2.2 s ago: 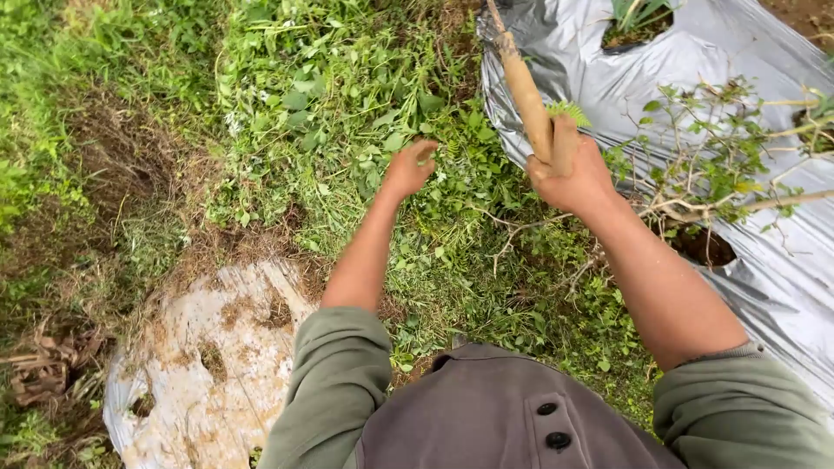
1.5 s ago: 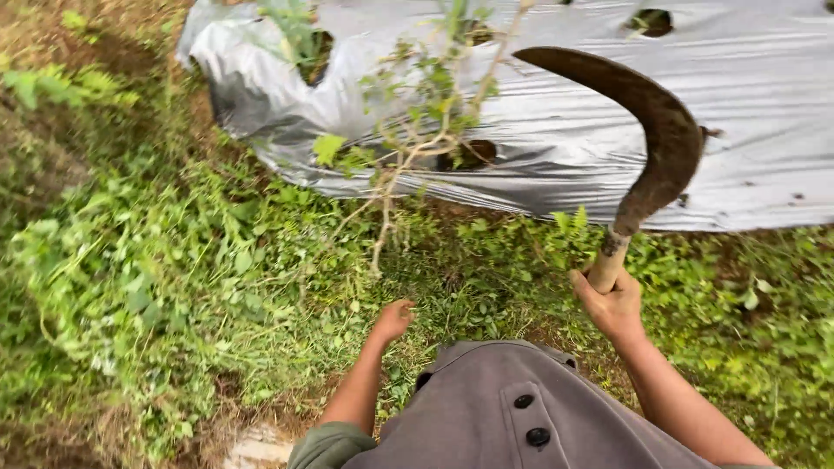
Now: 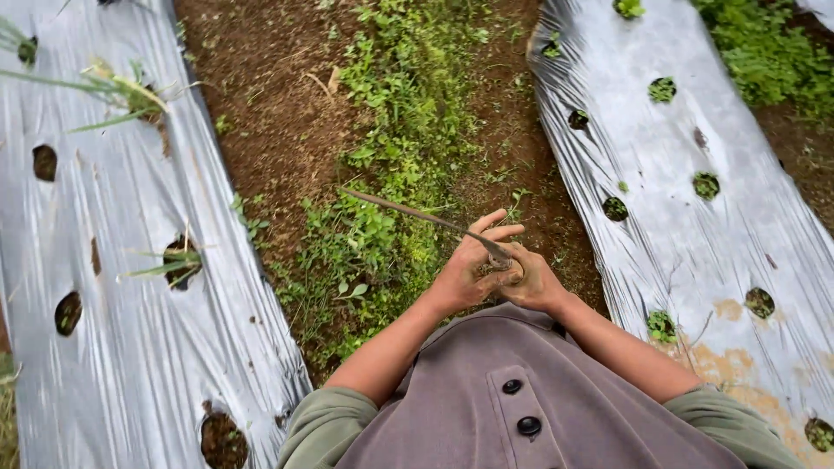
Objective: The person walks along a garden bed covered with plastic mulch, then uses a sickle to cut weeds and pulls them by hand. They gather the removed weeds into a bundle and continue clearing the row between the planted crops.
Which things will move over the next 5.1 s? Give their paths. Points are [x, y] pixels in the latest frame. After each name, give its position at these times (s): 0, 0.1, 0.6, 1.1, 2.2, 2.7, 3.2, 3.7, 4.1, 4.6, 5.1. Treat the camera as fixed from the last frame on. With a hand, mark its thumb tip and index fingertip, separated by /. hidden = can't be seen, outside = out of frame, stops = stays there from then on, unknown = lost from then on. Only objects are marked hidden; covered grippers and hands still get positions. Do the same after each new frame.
curved sickle with wooden handle: [485, 242] [517, 226] [649, 153] [661, 108] outside outside outside outside outside outside outside
left hand: [523, 276]/[520, 257] [544, 265]/[543, 244] [633, 192]/[642, 158] [591, 110]/[618, 84] outside outside outside outside outside outside outside
right hand: [497, 280]/[493, 249] [509, 267]/[513, 231] [589, 188]/[593, 211] [612, 160]/[618, 173] outside/[585, 7] outside outside outside outside outside outside

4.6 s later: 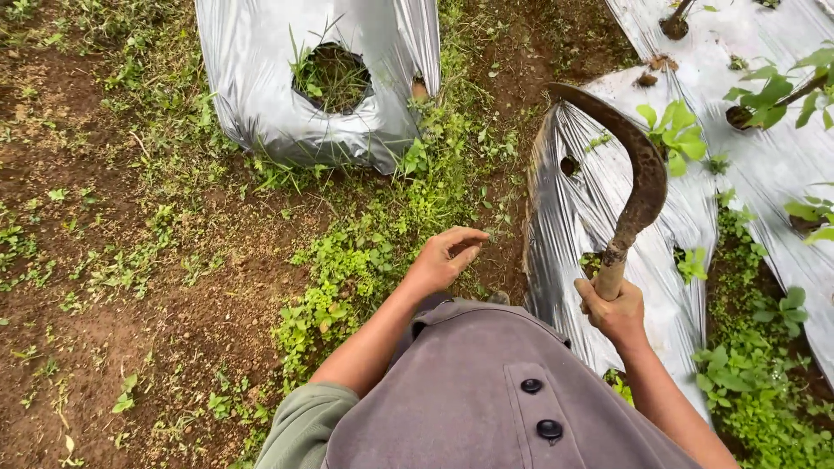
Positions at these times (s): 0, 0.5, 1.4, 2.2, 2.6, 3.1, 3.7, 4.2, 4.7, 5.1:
curved sickle with wooden handle: [639, 212] [626, 163] [631, 4] outside outside outside outside outside outside outside
left hand: [475, 249]/[486, 235] [505, 154]/[518, 143] outside outside outside outside outside outside outside outside
right hand: [579, 283]/[584, 298] [591, 221]/[600, 230] [587, 55]/[592, 63] outside outside outside outside outside outside outside

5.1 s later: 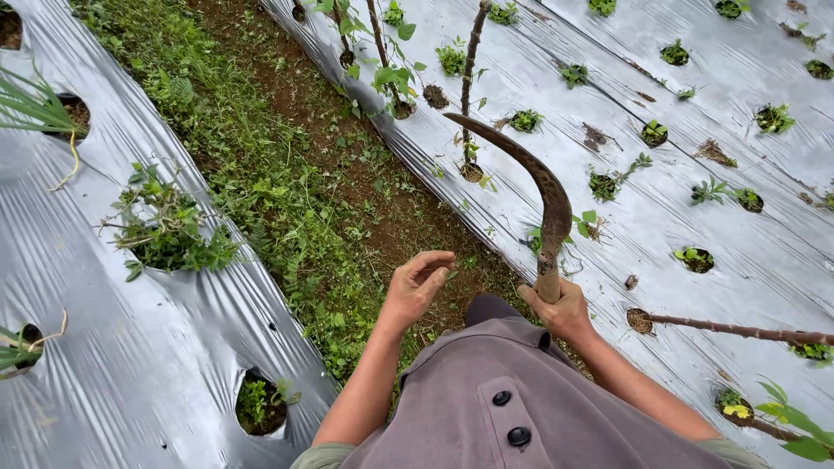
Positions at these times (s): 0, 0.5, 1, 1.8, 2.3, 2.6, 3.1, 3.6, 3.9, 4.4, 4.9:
curved sickle with wooden handle: [555, 224] [517, 136] [484, 90] [416, 34] outside outside outside outside outside outside outside
left hand: [444, 273]/[448, 258] [413, 178]/[417, 165] [375, 139]/[380, 127] [306, 67]/[311, 57] outside [261, 1]/outside outside outside outside outside outside
right hand: [525, 290]/[534, 301] [495, 199]/[506, 210] [462, 150]/[472, 159] [390, 96]/[398, 104] [359, 19]/[369, 29] [336, 4]/[347, 12] outside outside outside outside outside

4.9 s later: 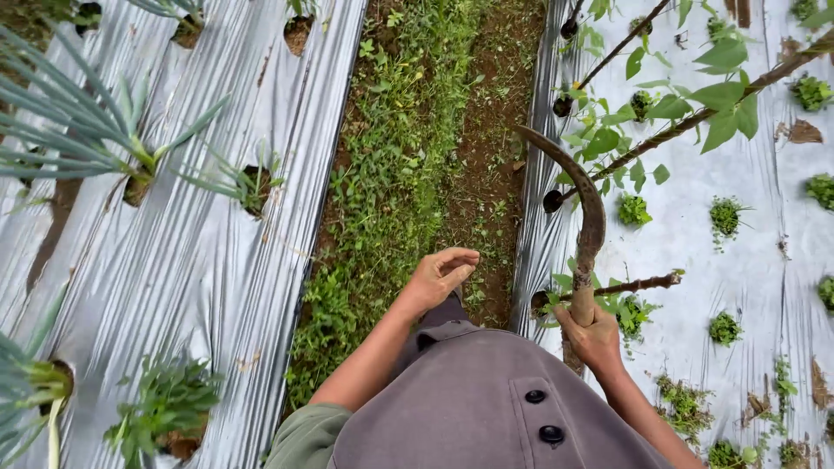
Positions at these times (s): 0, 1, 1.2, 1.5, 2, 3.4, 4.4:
curved sickle with wooden handle: [590, 238] outside outside outside outside outside outside
left hand: [469, 270]/[476, 255] [482, 17]/[488, 9] outside outside outside outside outside
right hand: [552, 311]/[569, 328] [565, 45]/[570, 59] outside/[593, 3] outside outside outside outside

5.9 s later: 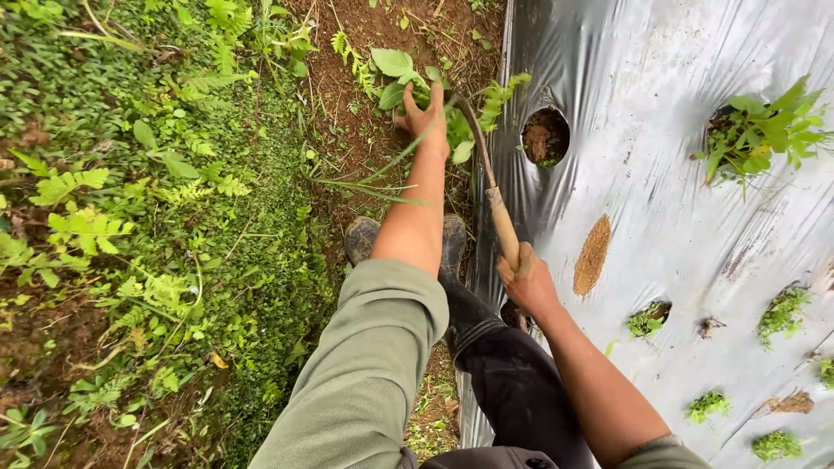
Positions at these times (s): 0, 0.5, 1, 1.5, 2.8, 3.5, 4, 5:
curved sickle with wooden handle: [491, 186] [514, 215] [628, 237] [586, 217] [575, 180] hidden hidden hidden
bunch of leafy green weeds: [437, 104] [428, 97] [434, 86] [450, 62] [405, 69] hidden hidden hidden
left hand: [437, 81]/[407, 83] [405, 90]/[395, 86] [427, 93]/[395, 36] [485, 77]/[454, 47] [391, 88]/[387, 41] unknown
right hand: [510, 263]/[514, 261] [523, 327]/[541, 328] [585, 359]/[591, 325] [541, 308]/[553, 325] [551, 317]/[547, 318] unknown

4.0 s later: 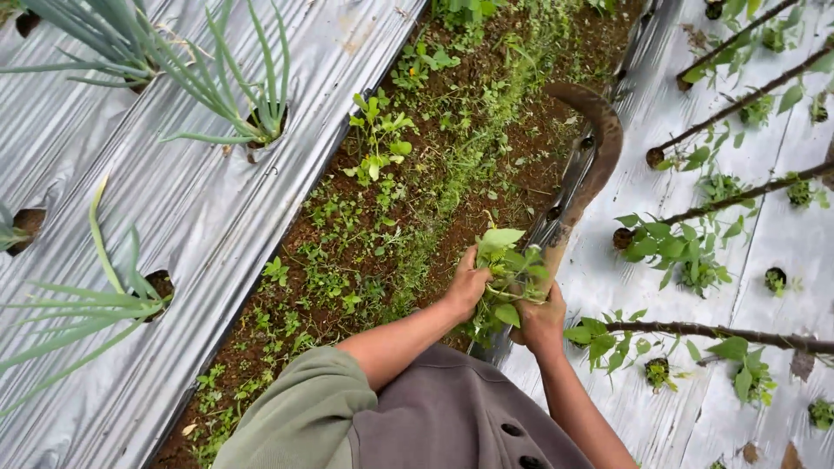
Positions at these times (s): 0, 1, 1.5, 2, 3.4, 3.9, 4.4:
curved sickle with wooden handle: [573, 211] [601, 23] outside outside outside outside hidden
bunch of leafy green weeds: [504, 274] [475, 149] [450, 79] [444, 106] [510, 109] [506, 90] [475, 117]
left hand: [494, 279]/[491, 245] [469, 146]/[430, 141] [442, 91]/[414, 72] [448, 106]/[412, 131] [491, 110]/[467, 93] [491, 93]/[474, 87] [469, 101]/[456, 108]
right hand: [505, 290]/[526, 282] [586, 112]/[590, 108] outside outside [492, 78]/[473, 87] [531, 97]/[486, 71] [473, 119]/[452, 111]

